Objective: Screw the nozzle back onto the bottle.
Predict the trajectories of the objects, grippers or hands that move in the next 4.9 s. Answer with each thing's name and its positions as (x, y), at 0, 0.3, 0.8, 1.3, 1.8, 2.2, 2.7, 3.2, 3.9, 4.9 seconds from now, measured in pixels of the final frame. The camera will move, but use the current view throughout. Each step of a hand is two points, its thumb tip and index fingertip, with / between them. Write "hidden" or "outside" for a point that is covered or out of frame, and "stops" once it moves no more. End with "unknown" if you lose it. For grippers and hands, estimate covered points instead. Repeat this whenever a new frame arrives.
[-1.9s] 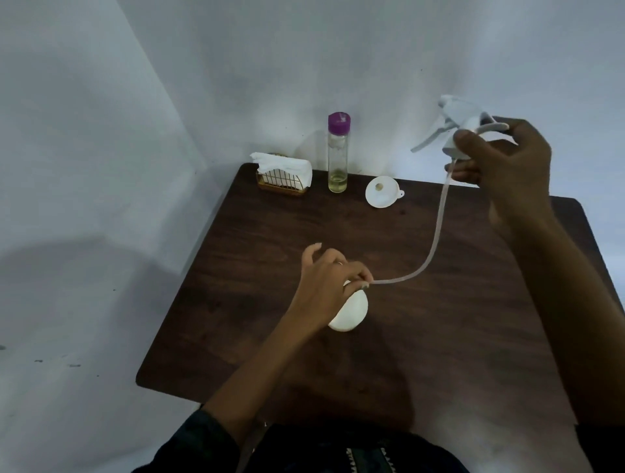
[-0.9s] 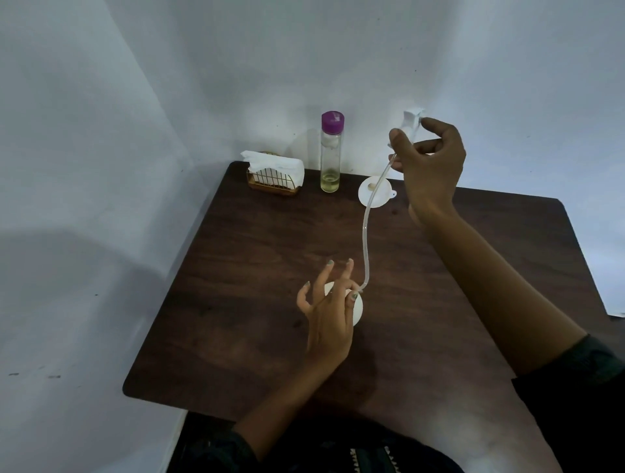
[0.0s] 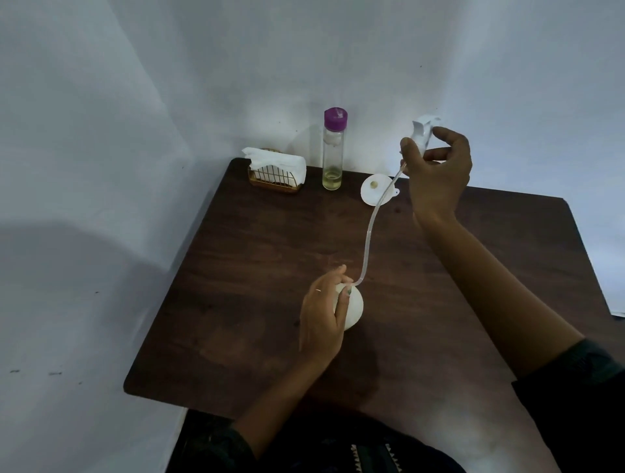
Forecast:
white trigger spray nozzle with tube: (422, 135) (415, 155) (373, 222) (347, 268) (348, 271) (348, 271) (350, 273) (354, 274) (357, 282) (367, 297)
translucent spray bottle: (348, 306) (346, 305) (344, 308) (343, 312) (343, 315) (342, 318) (341, 320) (341, 320) (339, 323) (336, 342)
left hand: (346, 286)/(347, 274) (358, 289)/(350, 274) (344, 283)/(344, 276) (352, 293)/(340, 280) (343, 296)/(336, 283) (342, 295)/(347, 278) (347, 300)/(348, 281) (348, 300)/(343, 285) (347, 308)/(341, 289) (353, 356)/(348, 307)
right hand: (407, 136)/(433, 128) (398, 156)/(429, 148) (353, 243)/(386, 217) (339, 289)/(351, 263) (335, 292)/(349, 283) (334, 291)/(344, 280) (328, 296)/(348, 277) (335, 297)/(347, 283) (331, 294)/(357, 291) (341, 327)/(348, 306)

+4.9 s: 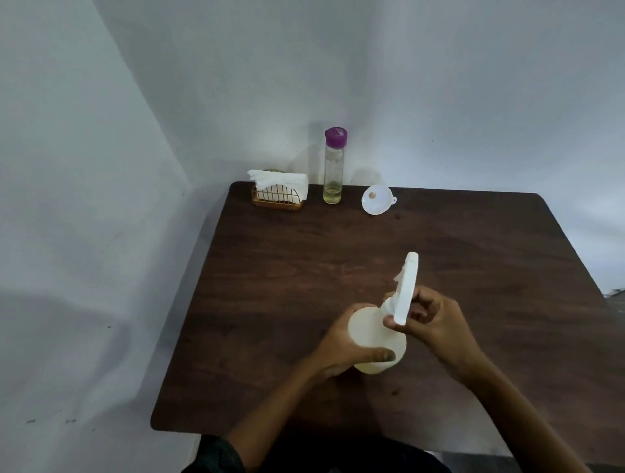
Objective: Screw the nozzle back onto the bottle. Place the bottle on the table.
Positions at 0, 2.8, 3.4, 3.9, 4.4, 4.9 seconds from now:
white trigger spray nozzle with tube: (404, 290) (478, 230) (455, 160) (449, 151) (445, 159) (445, 159)
translucent spray bottle: (376, 339) (463, 295) (438, 198) (434, 191) stops
right hand: (384, 322)/(387, 301) (467, 262)/(470, 251) (447, 175)/(457, 169) (440, 174)/(449, 161) (433, 234)/(431, 227) (315, 206)/(312, 200)

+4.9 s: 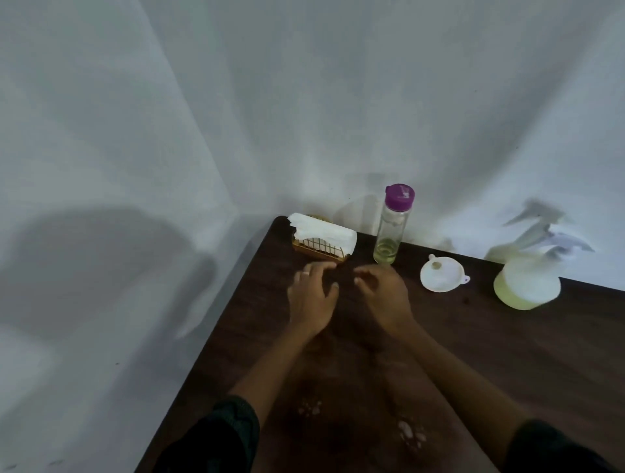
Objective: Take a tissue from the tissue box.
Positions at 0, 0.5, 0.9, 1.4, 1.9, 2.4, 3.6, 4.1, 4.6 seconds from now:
white tissue sheet: hidden hidden hidden hidden (334, 222) (339, 228) (337, 198) (353, 212) (413, 308)
left hand: (337, 283)/(336, 264) (324, 263)/(324, 241) (320, 248)/(327, 222) (324, 242)/(328, 217) (330, 224)/(320, 210) (329, 229)/(332, 212) (329, 233)/(320, 229) (353, 245)/(312, 198) (387, 293)/(392, 295)
right hand: (357, 280)/(355, 270) (344, 255)/(343, 242) (343, 245)/(346, 241) (342, 226)/(345, 224) (346, 213)/(349, 212) (344, 214)/(341, 212) (361, 160)/(357, 156) (383, 168)/(379, 166) (452, 269)/(444, 272)

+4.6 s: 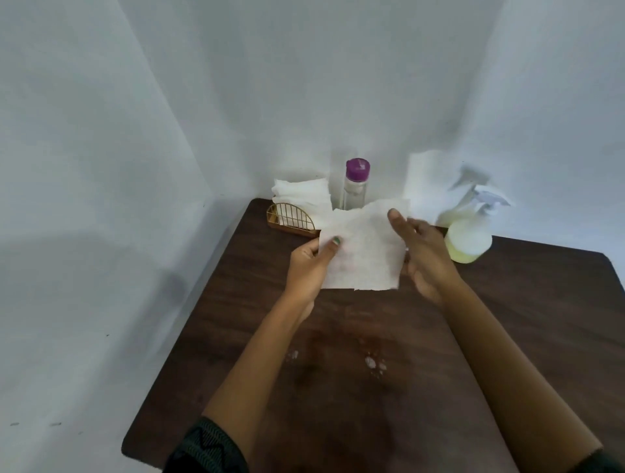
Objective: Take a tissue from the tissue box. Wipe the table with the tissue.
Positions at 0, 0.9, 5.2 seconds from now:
white tissue sheet: (363, 248) (395, 303) (337, 391)
left hand: (342, 238)/(347, 240) (378, 283)/(375, 273) (265, 424)/(250, 402)
right hand: (389, 213)/(386, 219) (414, 293)/(421, 268) (356, 385)/(343, 376)

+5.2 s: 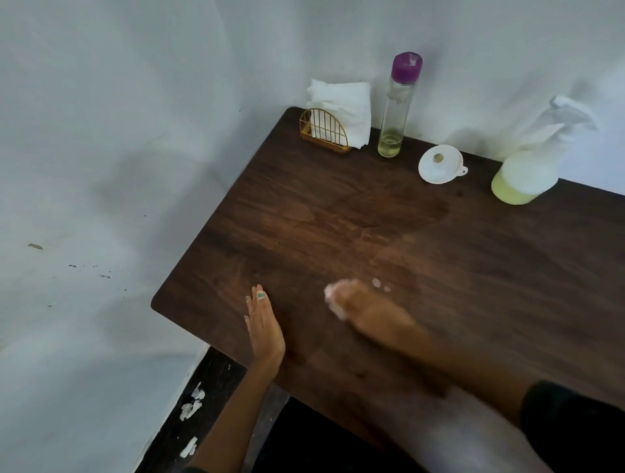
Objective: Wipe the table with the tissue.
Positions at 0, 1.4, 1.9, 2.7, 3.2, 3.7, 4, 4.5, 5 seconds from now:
white tissue sheet: (335, 297) (357, 357) (416, 262) (371, 313) (355, 301) (338, 300) (371, 215) (246, 268) (403, 181)
left hand: (264, 310)/(255, 291) (275, 305)/(268, 292) (275, 304)/(268, 292) (356, 312)/(368, 314) (354, 307)/(368, 306) (337, 293)/(346, 292) (278, 283)/(280, 275) (213, 297)/(223, 289) (225, 291)/(232, 286)
right hand: (353, 295)/(344, 287) (372, 360)/(363, 345) (429, 289)/(423, 268) (382, 315)/(369, 307) (365, 311)/(358, 288) (343, 300)/(339, 282) (376, 211)/(377, 206) (256, 299)/(254, 279) (387, 195)/(403, 179)

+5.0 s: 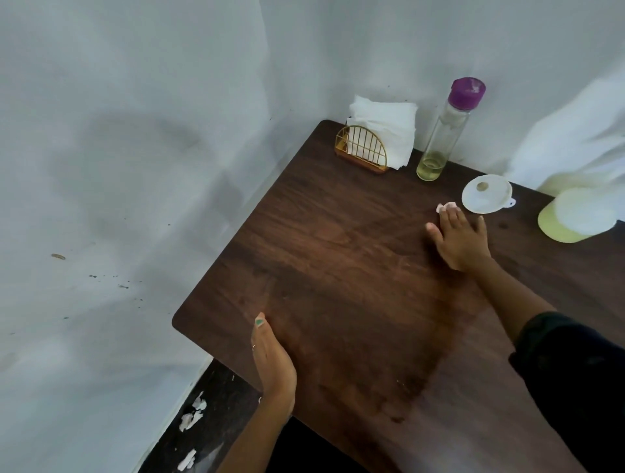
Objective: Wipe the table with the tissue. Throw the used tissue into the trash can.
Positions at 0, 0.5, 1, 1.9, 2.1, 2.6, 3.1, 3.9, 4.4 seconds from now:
white tissue sheet: (446, 209) (318, 348) (363, 313) (391, 440) (484, 301) (341, 401) (452, 361) (435, 431) outside
left hand: (258, 318)/(262, 310) (272, 319)/(275, 309) (293, 334)/(292, 323) (322, 355)/(314, 343) (323, 356)/(316, 343) (322, 370)/(315, 348) (315, 390)/(309, 366) (401, 386)/(425, 391) outside
right hand: (430, 224)/(444, 206) (333, 397)/(320, 352) (358, 363)/(359, 312) outside/(387, 443) (488, 333)/(472, 299) (327, 469)/(330, 407) (454, 403)/(457, 389) (435, 432)/(432, 424) outside

